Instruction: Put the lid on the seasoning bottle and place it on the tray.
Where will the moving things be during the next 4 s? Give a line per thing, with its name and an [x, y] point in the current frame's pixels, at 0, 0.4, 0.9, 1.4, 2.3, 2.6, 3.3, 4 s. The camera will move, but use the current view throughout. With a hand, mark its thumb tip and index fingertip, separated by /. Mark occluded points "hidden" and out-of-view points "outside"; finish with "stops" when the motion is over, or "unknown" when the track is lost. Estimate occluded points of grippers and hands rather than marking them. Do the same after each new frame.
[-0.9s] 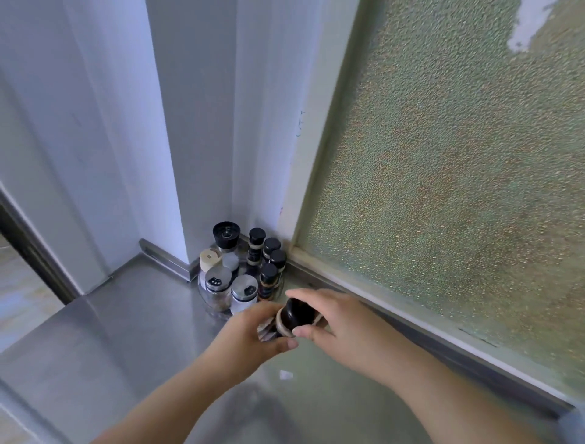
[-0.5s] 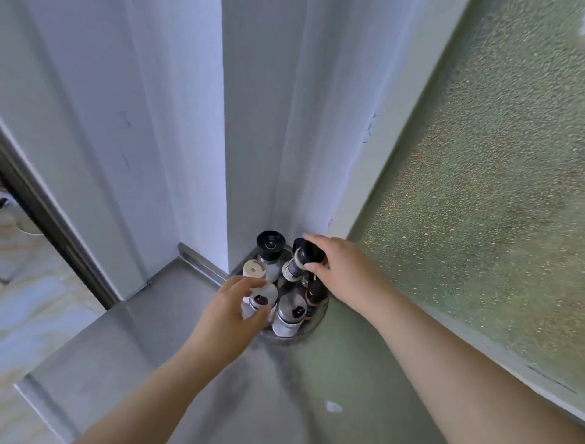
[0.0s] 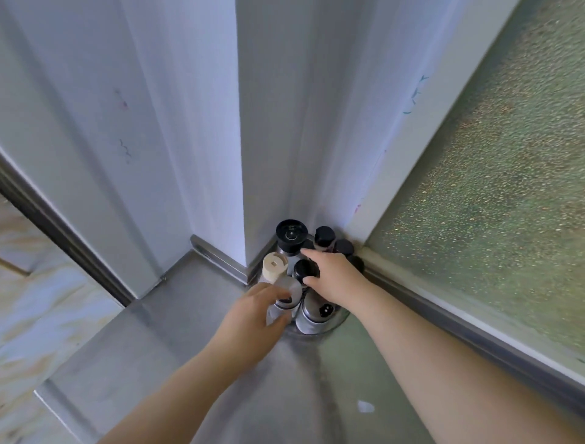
small translucent lid: [366, 406] [366, 406] [430, 433] outside outside outside outside [528, 320]
clear seasoning bottle with red nozzle: hidden hidden outside outside outside outside outside [447, 352]
left hand: [288, 307]/[294, 289] [358, 397]/[364, 378] [432, 438]/[442, 434] outside outside outside outside [492, 388]/[465, 314]
right hand: [305, 274]/[301, 246] [393, 360]/[385, 333] outside outside outside outside outside [500, 324]/[494, 307]

